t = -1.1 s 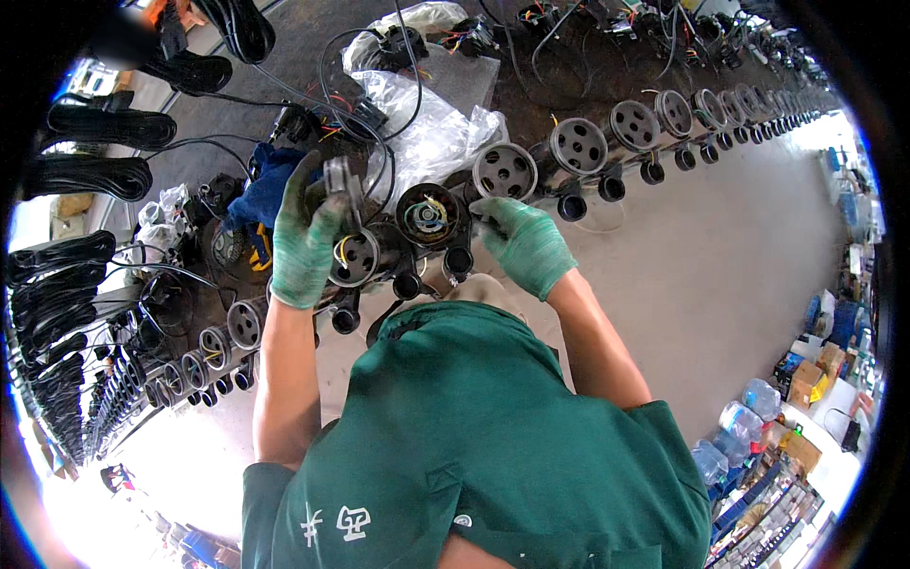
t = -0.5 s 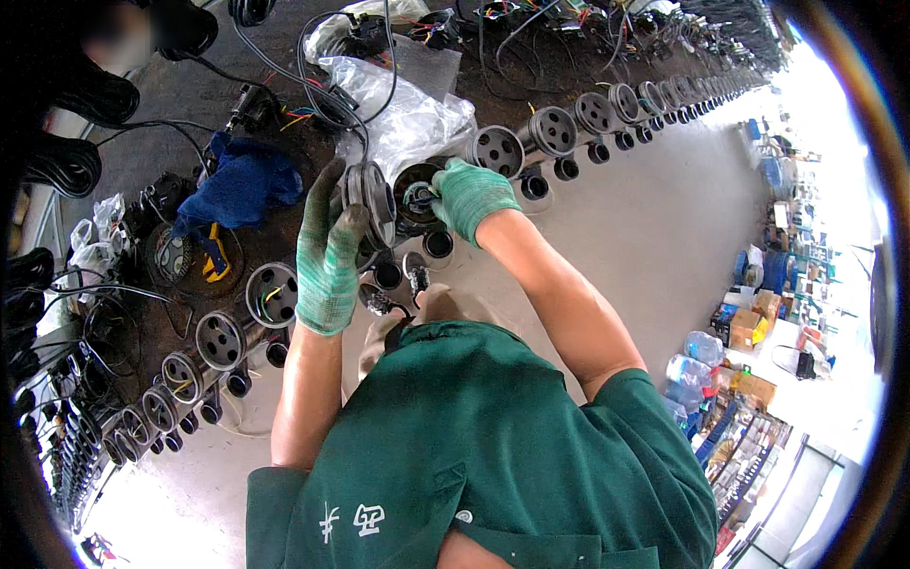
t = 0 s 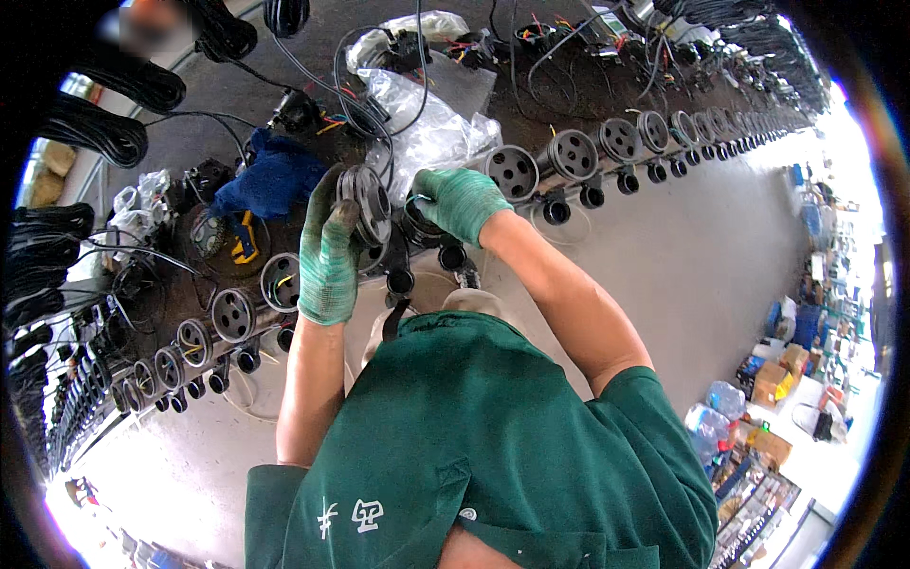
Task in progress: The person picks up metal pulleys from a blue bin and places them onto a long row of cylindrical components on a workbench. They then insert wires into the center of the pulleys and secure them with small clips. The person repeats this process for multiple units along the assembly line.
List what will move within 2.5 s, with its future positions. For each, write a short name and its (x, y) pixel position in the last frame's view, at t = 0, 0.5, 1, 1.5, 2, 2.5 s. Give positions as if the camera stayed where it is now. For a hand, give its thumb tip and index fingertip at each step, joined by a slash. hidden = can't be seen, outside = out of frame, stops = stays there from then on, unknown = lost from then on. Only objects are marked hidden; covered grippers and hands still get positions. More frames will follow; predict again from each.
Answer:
round metal pulley with holes: (364, 205) (350, 183) (374, 171) (393, 178) (400, 172) (403, 186)
left hand: (343, 200)/(343, 168) (315, 161)/(350, 154) (353, 147)/(373, 140) (399, 162)/(398, 136) (406, 175)/(402, 127) (417, 196)/(410, 141)
right hand: (421, 202)/(427, 189) (402, 210)/(399, 201) (407, 230)/(402, 217) (409, 213)/(406, 203) (393, 216)/(394, 213) (398, 221)/(399, 207)

